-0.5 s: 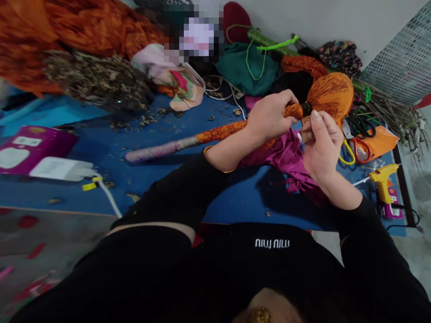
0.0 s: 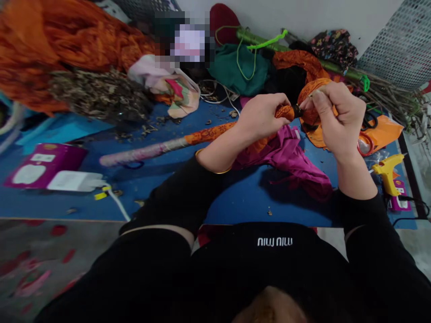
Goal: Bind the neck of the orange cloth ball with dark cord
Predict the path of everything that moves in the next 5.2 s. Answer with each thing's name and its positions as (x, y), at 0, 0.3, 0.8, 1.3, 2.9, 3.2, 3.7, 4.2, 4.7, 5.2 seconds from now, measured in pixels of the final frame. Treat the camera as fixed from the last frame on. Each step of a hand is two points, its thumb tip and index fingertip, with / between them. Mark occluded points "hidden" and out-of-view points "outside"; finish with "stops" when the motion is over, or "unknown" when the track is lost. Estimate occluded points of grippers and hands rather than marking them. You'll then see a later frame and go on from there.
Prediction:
cloth-wrapped stick with orange cloth ball: (219, 132) (217, 136) (221, 137) (221, 139) (268, 95) (264, 86) (218, 128) (223, 129) (217, 129) (214, 129)
dark cord: (300, 109) (301, 112) (307, 113) (312, 115) (301, 94) (291, 86) (298, 95) (296, 102) (303, 112) (305, 115)
left hand: (285, 120)/(290, 112) (284, 123)/(288, 109) (290, 128)/(292, 117) (296, 125)/(299, 113) (283, 107)/(295, 91) (279, 98)/(288, 83) (286, 107)/(291, 91) (284, 111)/(288, 100) (286, 123)/(293, 111) (288, 126)/(293, 114)
right hand: (312, 89)/(304, 110) (310, 92)/(302, 114) (303, 84)/(305, 111) (313, 87)/(312, 108) (286, 109)/(291, 115) (291, 117)/(285, 124) (307, 103)/(298, 128) (305, 102)/(294, 125) (317, 84)/(302, 105) (324, 76)/(311, 101)

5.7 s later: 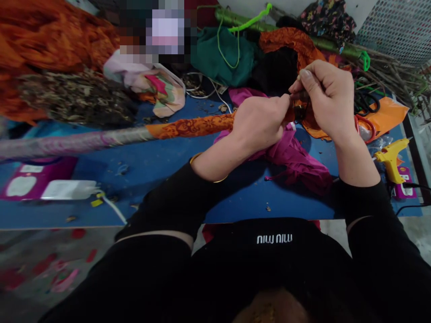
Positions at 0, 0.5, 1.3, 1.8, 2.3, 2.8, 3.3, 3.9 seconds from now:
cloth-wrapped stick with orange cloth ball: (201, 126) (203, 128) (201, 126) (188, 113) (245, 73) (250, 74) (205, 126) (206, 126)
dark cord: (298, 99) (302, 105) (301, 109) (307, 86) (280, 73) (269, 89) (284, 87) (294, 99)
left hand: (283, 121)/(291, 111) (289, 120)/(298, 109) (288, 115)/(291, 117) (274, 110)/(286, 98) (263, 87)/(273, 72) (269, 88)/(276, 79) (277, 97)/(284, 84) (281, 112)/(287, 101)
right hand: (294, 65)/(294, 93) (296, 68)/(295, 93) (301, 67)/(300, 94) (344, 56)/(347, 76) (281, 96)/(275, 91) (279, 113)/(272, 122) (294, 84)/(294, 114) (302, 67)/(296, 97)

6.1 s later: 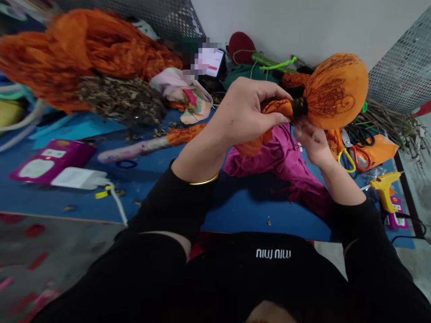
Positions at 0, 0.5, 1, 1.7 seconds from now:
cloth-wrapped stick with orange cloth ball: (269, 109) (223, 139) (226, 135) (279, 125)
dark cord: (299, 109) (305, 117) (302, 112) (314, 112)
left hand: (284, 116)/(292, 105) (292, 126)/(299, 115) (292, 120)/(295, 109) (268, 145)/(275, 133)
right hand: (286, 131)/(283, 134) (316, 117)/(305, 131) (322, 120)/(306, 129) (314, 108)/(302, 120)

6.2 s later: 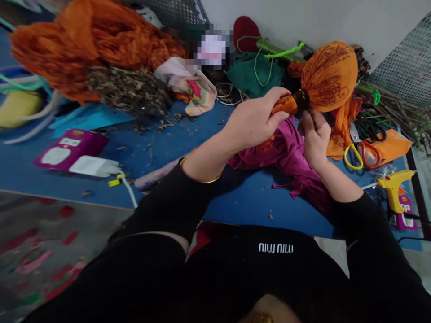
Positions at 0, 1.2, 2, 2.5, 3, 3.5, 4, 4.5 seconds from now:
cloth-wrapped stick with orange cloth ball: (281, 107) (225, 140) (223, 142) (215, 131) (276, 111) (270, 104) (223, 137) (225, 139)
dark cord: hidden (311, 131) (315, 131) (324, 110) (303, 108) (301, 101) (304, 110) (300, 114)
left hand: (281, 115)/(286, 99) (287, 137)/(290, 131) (292, 135)/(300, 127) (286, 130)/(294, 118) (284, 118)/(293, 107) (281, 111)/(292, 102) (287, 119)/(293, 112) (286, 120)/(289, 109)

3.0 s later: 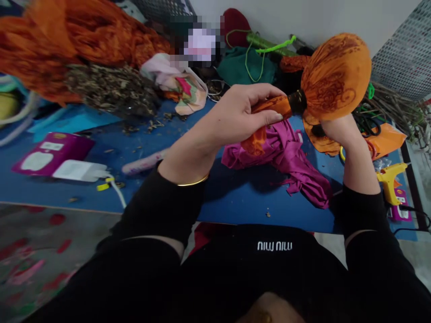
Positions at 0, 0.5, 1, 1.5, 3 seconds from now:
cloth-wrapped stick with orange cloth ball: (269, 107) (262, 100) (216, 135) (219, 138) (209, 140)
dark cord: (298, 104) (294, 96) (297, 105) (293, 109) (301, 125)
left hand: (278, 114)/(287, 103) (274, 107)/(285, 98) (281, 115)/(287, 108) (280, 116)/(283, 105) (280, 131)/(283, 125)
right hand: (313, 114)/(312, 114) (284, 117)/(285, 131) (301, 107)/(294, 125) (300, 111)/(289, 131) (301, 101)/(297, 120)

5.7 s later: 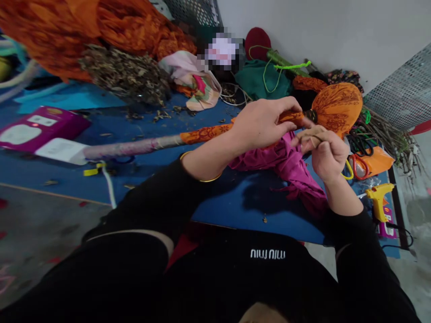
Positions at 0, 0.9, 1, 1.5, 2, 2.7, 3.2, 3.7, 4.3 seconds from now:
cloth-wrapped stick with orange cloth ball: (218, 131) (224, 135) (223, 134) (219, 136) (224, 140) (213, 115) (212, 127) (222, 132) (231, 136)
dark cord: (310, 126) (311, 123) (310, 125) (313, 137) (317, 140) (313, 121) (304, 114) (305, 130) (310, 124)
left hand: (291, 123)/(298, 113) (288, 126)/(289, 120) (287, 128)/(290, 122) (289, 139)/(291, 133) (296, 140)/(304, 136) (282, 131)/(292, 122) (287, 122)/(295, 111) unknown
right hand: (318, 144)/(301, 151) (324, 133)/(308, 143) (331, 129)/(314, 139) (323, 121)/(308, 132) (318, 118)/(311, 132) (350, 107)/(345, 120) (291, 135)/(291, 128) (307, 140)/(297, 146) (319, 126)/(307, 140)

